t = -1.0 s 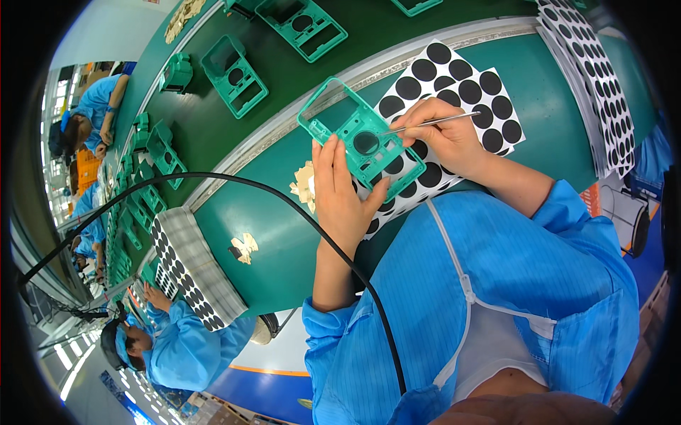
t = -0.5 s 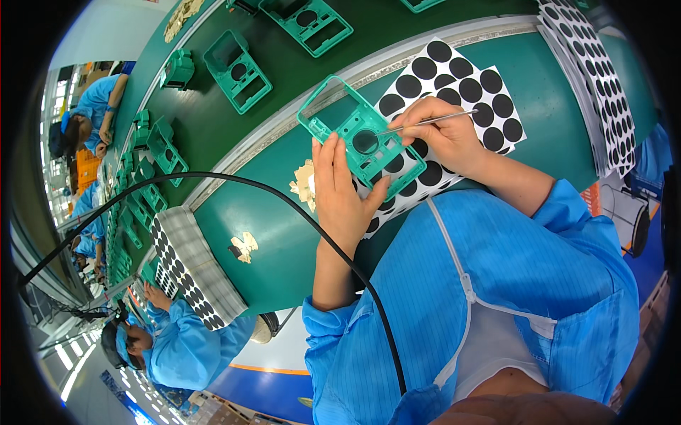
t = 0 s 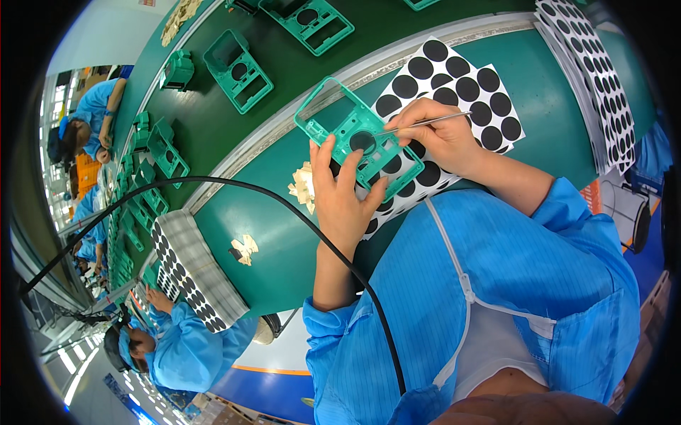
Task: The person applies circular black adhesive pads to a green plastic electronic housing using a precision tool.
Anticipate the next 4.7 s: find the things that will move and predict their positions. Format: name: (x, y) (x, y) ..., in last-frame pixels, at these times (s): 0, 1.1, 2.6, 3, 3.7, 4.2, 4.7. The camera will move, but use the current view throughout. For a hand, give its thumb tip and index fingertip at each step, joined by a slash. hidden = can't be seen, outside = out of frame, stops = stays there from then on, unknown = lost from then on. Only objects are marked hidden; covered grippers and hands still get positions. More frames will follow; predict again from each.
green plastic housing: (358, 138) (358, 137) (356, 139) (355, 140) (350, 143) (349, 146) (306, 126)
metal tweezers: (424, 123) (420, 125) (421, 125) (422, 123) (417, 153) (416, 160) (445, 123)
round black adhesive pad: (362, 142) (363, 142) (360, 142) (359, 143) (357, 144) (357, 147) (308, 127)
left hand: (381, 180)/(359, 152) (381, 179)/(368, 154) (380, 181)/(374, 145) (380, 182)/(373, 143) (381, 180)/(374, 143) (383, 178)/(361, 135) (284, 140)/(271, 119)
right hand: (402, 129)/(398, 130) (399, 131)/(395, 131) (397, 130)/(391, 130) (395, 131)/(393, 130) (396, 146)/(390, 143) (401, 150)/(391, 151) (417, 126)/(419, 117)

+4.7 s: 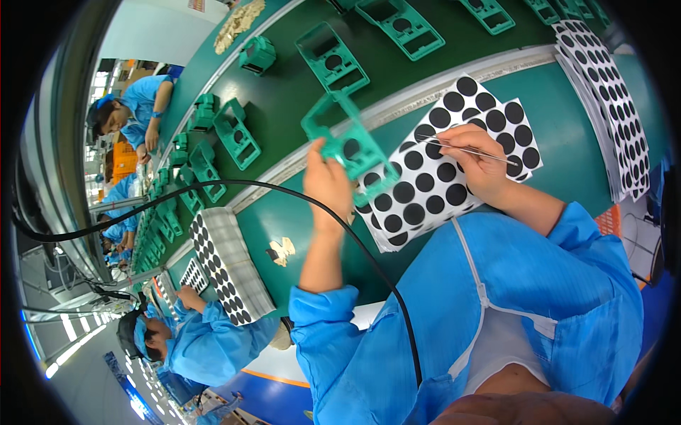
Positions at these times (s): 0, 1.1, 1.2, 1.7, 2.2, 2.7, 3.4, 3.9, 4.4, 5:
green plastic housing: (349, 148) (284, 108) stops
green plastic housing: (206, 172) (206, 172) (206, 172) (206, 172) (206, 172) (206, 172) (216, 160) (356, 186) (380, 189) (372, 183)
metal tweezers: (468, 151) (441, 164) (442, 164) (449, 160) (441, 165) (448, 144) (448, 148) (455, 126) (446, 147) (434, 150)
round black adhesive pad: (351, 149) (286, 108) stops
round black adhesive pad: (403, 192) (403, 192) (403, 192) (403, 192) (402, 192) (406, 181) (410, 185) (413, 153) (400, 164) (384, 176)
left hand: (327, 158)/(317, 138) (414, 219)/(403, 193) (413, 219)/(402, 193) (415, 217)/(388, 192) (415, 218)/(400, 194) (406, 215)/(372, 191) (245, 165)/(224, 170) (396, 203)/(353, 178) (395, 210)/(358, 184) (398, 207)/(366, 180)
right hand: (444, 153)/(446, 146) (421, 179)/(423, 177) (421, 176)/(423, 176) (426, 176)/(425, 176) (423, 177)/(424, 177) (439, 151)/(441, 147) (438, 157)/(440, 152) (445, 131)/(447, 129) (429, 154)/(429, 151) (416, 159)/(416, 157)

